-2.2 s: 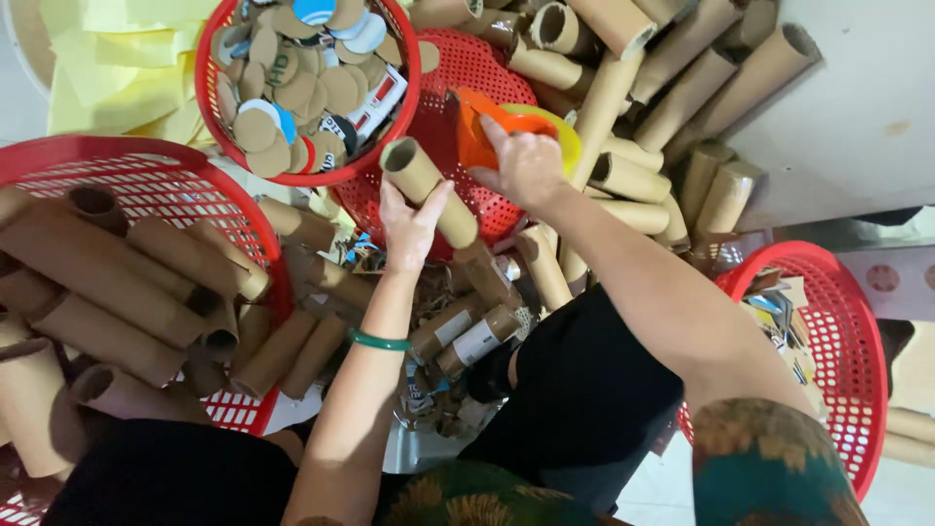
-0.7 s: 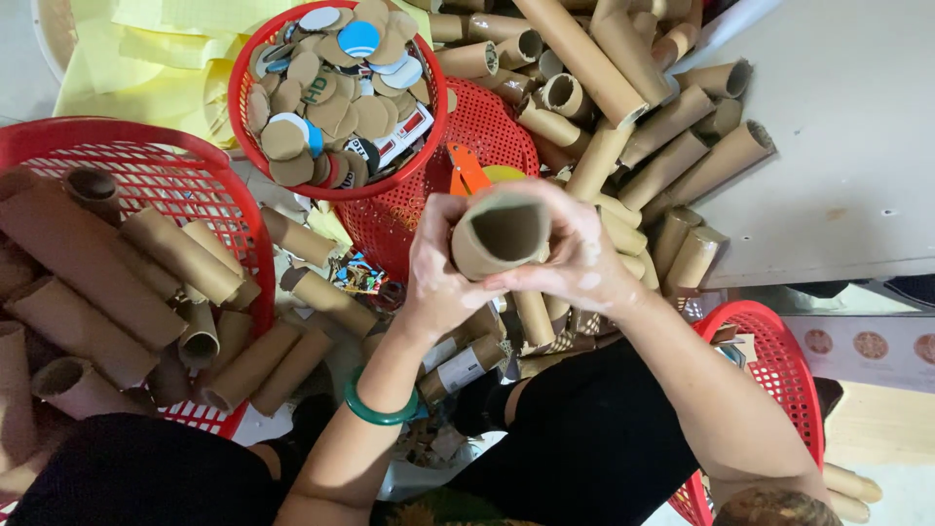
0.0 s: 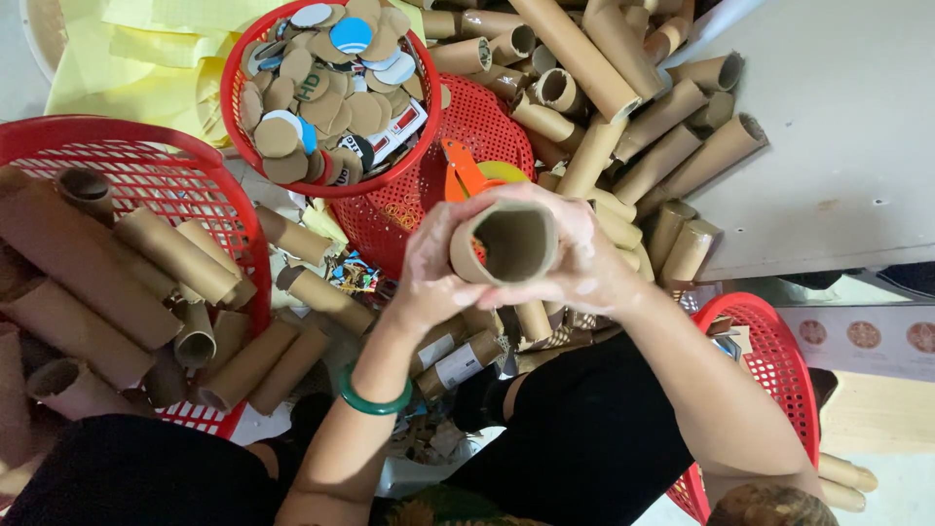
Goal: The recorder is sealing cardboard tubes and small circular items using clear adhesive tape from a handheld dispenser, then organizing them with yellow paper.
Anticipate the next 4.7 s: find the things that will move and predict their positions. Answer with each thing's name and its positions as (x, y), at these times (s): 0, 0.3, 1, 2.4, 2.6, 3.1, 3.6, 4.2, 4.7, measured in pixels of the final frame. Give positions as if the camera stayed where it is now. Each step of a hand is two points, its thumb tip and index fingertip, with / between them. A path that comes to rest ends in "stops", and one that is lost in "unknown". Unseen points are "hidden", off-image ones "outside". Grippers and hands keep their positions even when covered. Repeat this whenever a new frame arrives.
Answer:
brown cardboard tube: (503, 244) (498, 249) (481, 244) (439, 212) stops
orange tape dispenser with tape roll: (479, 175) (479, 175) (479, 175) (508, 171) (508, 174) (507, 177) (522, 175) (531, 194) (541, 199)
round cardboard disc: hidden hidden hidden hidden hidden hidden (384, 117) (437, 202) (437, 202)
left hand: (503, 269)/(481, 211) (483, 262)/(462, 199) (496, 253)/(460, 216) (455, 236)/(422, 190) (459, 242)/(422, 184) (379, 152)/(371, 123) (402, 148)/(381, 101) (442, 230)/(439, 177) (452, 218)/(439, 170)
right hand: (487, 311)/(477, 217) (527, 241)/(495, 207) (459, 281)/(463, 215) (512, 201)/(526, 151) (516, 203)/(526, 155) (517, 205)/(526, 154) (534, 204)/(541, 159) (545, 218)/(544, 169) (564, 223)/(553, 182)

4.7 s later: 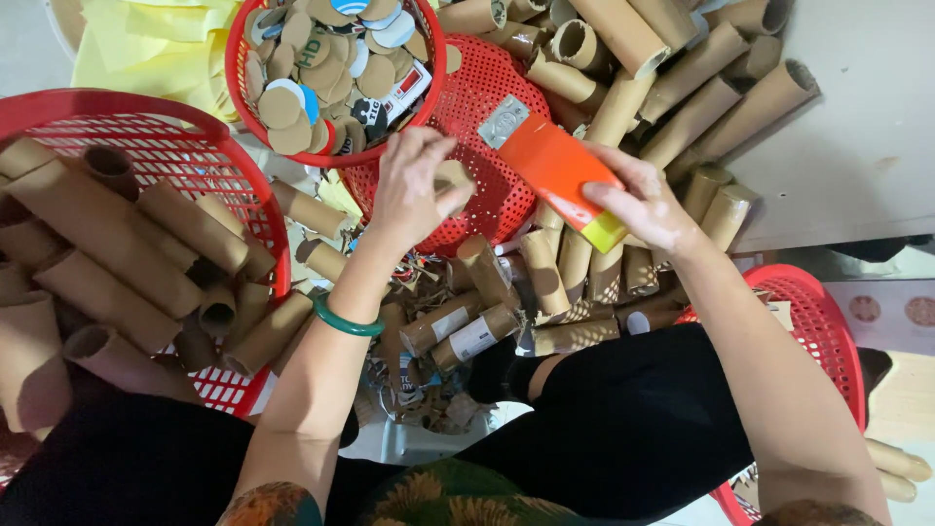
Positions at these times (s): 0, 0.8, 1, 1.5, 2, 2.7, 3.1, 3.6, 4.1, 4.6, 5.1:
brown cardboard tube: (453, 193) (453, 193) (453, 193) (448, 188) (446, 176) (456, 186) (456, 186) (456, 186) (466, 165) (462, 182) (451, 183)
orange tape dispenser with tape roll: (560, 171) (603, 207) (559, 212) (541, 213) (572, 185) (565, 189) (533, 197) (554, 204) (552, 187) (566, 204) (513, 244)
round cardboard disc: (451, 178) (452, 171) (452, 171) (450, 178) (449, 164) (458, 171) (458, 171) (458, 171) (467, 152) hidden hidden
left hand: (466, 195)/(451, 144) (390, 136)/(399, 142) (412, 154)/(416, 159) (481, 182)/(432, 150) (462, 190)/(446, 140) (456, 193)/(437, 123) (432, 151)/(444, 152) (431, 169)/(425, 162) (492, 165)/(446, 129) (475, 183)/(445, 137) (450, 197)/(457, 197)
right hand: (586, 196)/(575, 152) (629, 218)/(611, 179) (569, 222)/(559, 185) (546, 223)/(538, 185) (574, 209)/(578, 160) (592, 206)/(579, 161) (576, 213)/(547, 167) (563, 214)/(555, 176) (549, 230)/(546, 177) (583, 221)/(580, 192) (545, 266)/(532, 228)

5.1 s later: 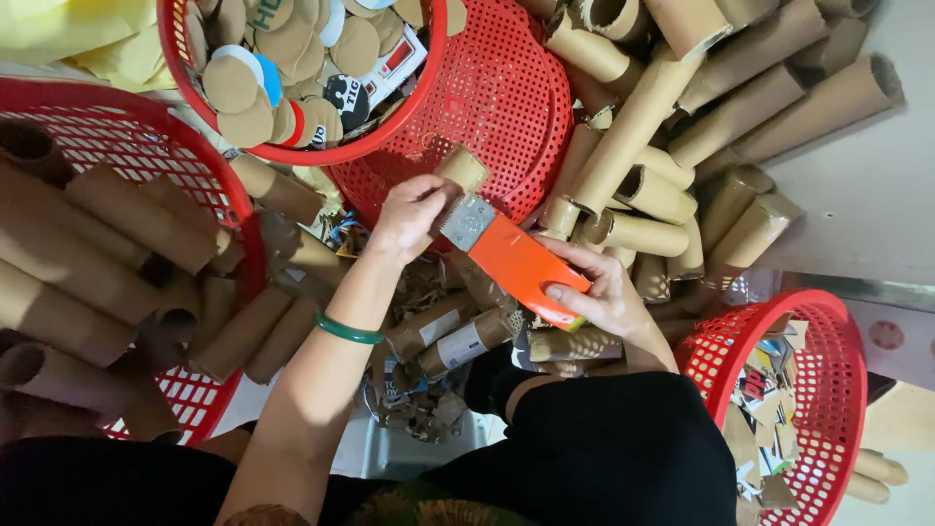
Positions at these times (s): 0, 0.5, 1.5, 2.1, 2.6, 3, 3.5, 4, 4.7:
brown cardboard tube: (450, 181) (450, 181) (434, 196) (470, 221) (451, 182) (504, 195) (510, 199) (492, 175) (669, 32)
orange tape dispenser with tape roll: (519, 262) (550, 263) (509, 246) (569, 264) (548, 129) (475, 136) stops
left hand: (451, 188)/(459, 187) (453, 167)/(451, 159) (440, 208)/(431, 170) (471, 210)/(453, 181) (434, 171)/(471, 175) (527, 233)/(486, 195) (508, 252)/(510, 218) (522, 238)/(490, 185) (331, 121)/(334, 103)
right hand: (552, 291)/(543, 244) (573, 292)/(570, 246) (539, 260)/(539, 226) (590, 280)/(595, 232) (510, 182)/(517, 121) (510, 144)/(524, 90) (527, 143)/(533, 98) (499, 124)/(519, 63) (638, 42)/outside

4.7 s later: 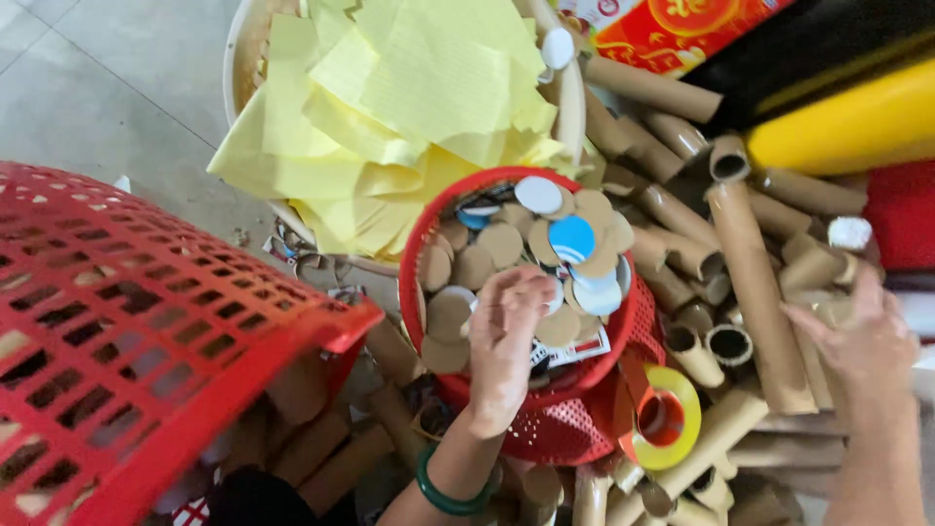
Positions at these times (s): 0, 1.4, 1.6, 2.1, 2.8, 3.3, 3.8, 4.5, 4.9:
brown cardboard tube: (833, 343) (859, 307) stops
yellow paper sheet: (446, 80) (478, 256) (523, 332) (517, 366) (547, 393) outside stops
small red and white packet: (570, 349) (570, 349) (570, 349) (570, 349) (656, 357) (650, 466) (620, 428) (605, 462) (551, 412)
left hand: (538, 298)/(536, 274) (457, 281)/(464, 260) (475, 323)/(489, 300) (478, 343)/(482, 336) (509, 360)/(501, 314) (561, 356)/(555, 299) (548, 346)/(541, 301) (545, 368)/(540, 326) (518, 347)/(522, 330)
right hand: (776, 308)/(854, 261) (523, 371)/(538, 320) (557, 353)/(590, 309) (572, 300)/(592, 277) (633, 263)/(638, 261) (617, 331)/(620, 328) (566, 345)/(578, 344) (579, 368)/(585, 343) (590, 345)/(595, 340)

